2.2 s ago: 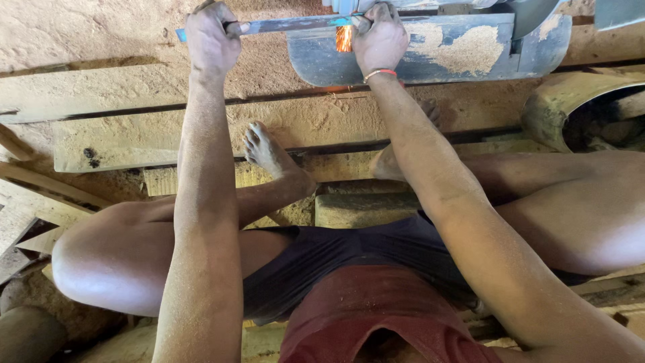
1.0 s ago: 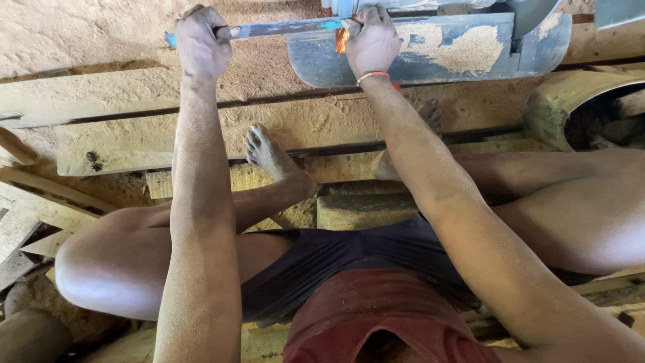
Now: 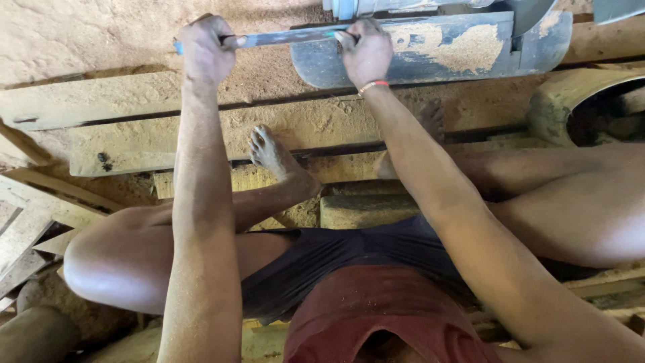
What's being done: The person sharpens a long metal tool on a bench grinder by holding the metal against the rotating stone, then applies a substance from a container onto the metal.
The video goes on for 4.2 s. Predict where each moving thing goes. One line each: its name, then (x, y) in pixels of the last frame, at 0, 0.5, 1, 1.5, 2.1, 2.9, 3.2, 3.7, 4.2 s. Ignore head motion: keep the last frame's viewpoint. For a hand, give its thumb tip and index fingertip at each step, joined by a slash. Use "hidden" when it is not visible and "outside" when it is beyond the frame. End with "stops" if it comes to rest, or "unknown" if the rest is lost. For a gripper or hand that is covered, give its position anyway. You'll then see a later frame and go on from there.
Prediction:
long flat metal blade with teal paint: (282, 37) (317, 22) (400, 14) outside outside outside outside outside outside
left hand: (227, 33)/(229, 39) (259, 30)/(255, 30) (307, 35)/(317, 31) (326, 0)/outside (324, 3)/outside (322, 15)/(335, 2) (336, 24)/(327, 18) (337, 22)/(326, 21) (340, 30)/(333, 30)
right hand: (346, 35)/(350, 35) (385, 17)/(390, 17) outside outside outside outside outside outside outside

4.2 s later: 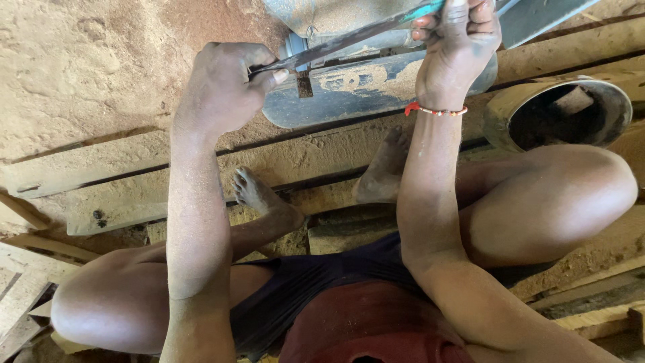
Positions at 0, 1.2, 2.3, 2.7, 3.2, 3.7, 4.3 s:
long flat metal blade with teal paint: (341, 42) (336, 45) (318, 72) (306, 67) (314, 63) (315, 60) (309, 61)
left hand: (280, 74)/(275, 74) (279, 75)/(278, 76) (271, 85)/(277, 85) (260, 73)/(263, 73) (273, 69)/(277, 69) (270, 67)/(277, 64) (263, 69)/(270, 67)
right hand: outside/(451, 2) (403, 7)/outside (405, 47)/(399, 57) (369, 56)/(373, 49) (388, 42)/(391, 36) (379, 48)/(388, 42) (374, 52)/(380, 46)

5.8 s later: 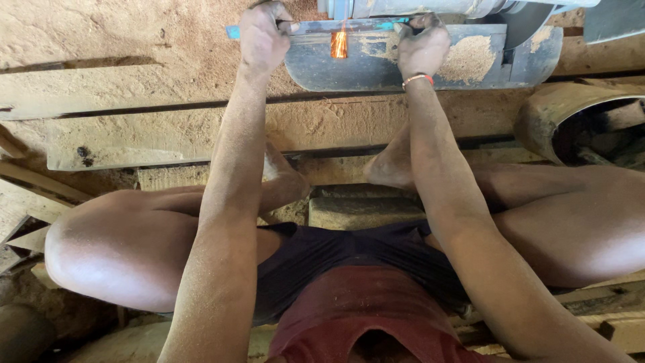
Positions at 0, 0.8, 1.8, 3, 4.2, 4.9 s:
long flat metal blade with teal paint: (333, 27) (324, 27) (314, 27) (306, 28) (294, 28) (285, 28)
left hand: (279, 21)/(286, 27) (269, 23)/(278, 26) (267, 19)/(269, 27) (253, 20)/(260, 25) (238, 21)/(247, 24) (234, 19)/(241, 24)
right hand: (409, 28)/(413, 25) (401, 28)/(405, 24) (391, 28)/(396, 26) (379, 27)/(386, 27) (368, 28)/(375, 27) (364, 27)/(370, 26)

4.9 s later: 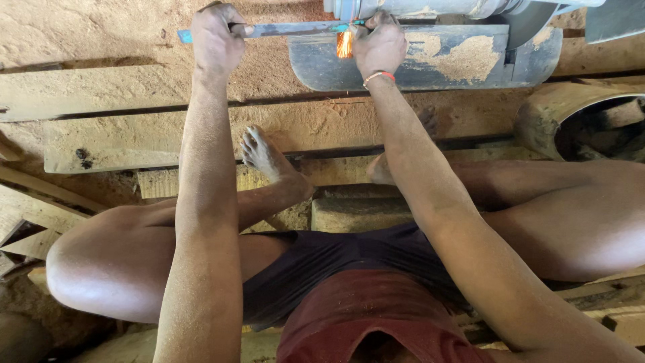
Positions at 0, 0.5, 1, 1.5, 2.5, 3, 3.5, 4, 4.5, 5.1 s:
long flat metal blade with teal paint: (285, 29) (278, 29) (276, 31) (277, 32) (372, 21) (434, 46) (479, 63) (478, 59) (471, 59) (451, 42)
left hand: (233, 22)/(240, 27) (225, 20)/(233, 27) (227, 20)/(231, 27) (220, 26)/(228, 30) (312, 24)/(309, 33) unknown
right hand: (364, 28)/(370, 26) (352, 28)/(363, 27) (353, 29)/(360, 26) (342, 30)/(357, 30) (476, 22)/(482, 24) unknown

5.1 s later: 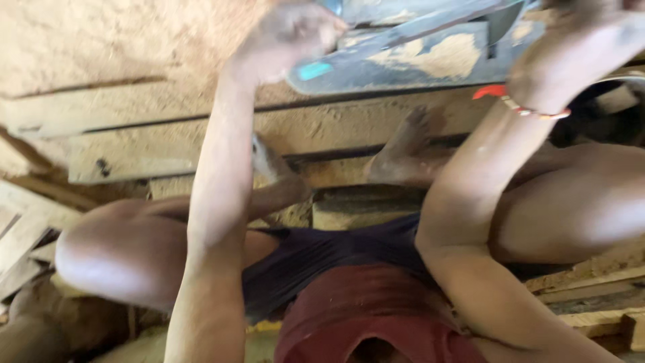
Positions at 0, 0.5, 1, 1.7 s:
long flat metal blade with teal paint: (433, 24) (436, 12) outside outside
left hand: (328, 42)/(332, 29) (350, 52)/(357, 43) (346, 24)/outside (343, 17)/outside
right hand: outside/(568, 6) outside outside unknown

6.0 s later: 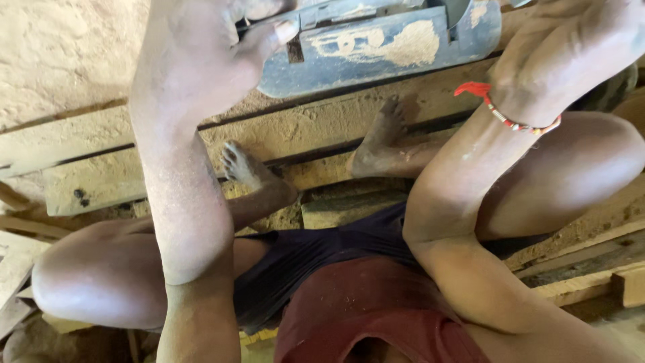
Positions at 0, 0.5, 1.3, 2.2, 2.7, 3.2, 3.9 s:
left hand: (279, 30)/(268, 5) (299, 20)/(299, 16) (299, 23)/(301, 8) (303, 34)/(302, 14) unknown
right hand: outside/(588, 8) outside outside outside outside outside outside

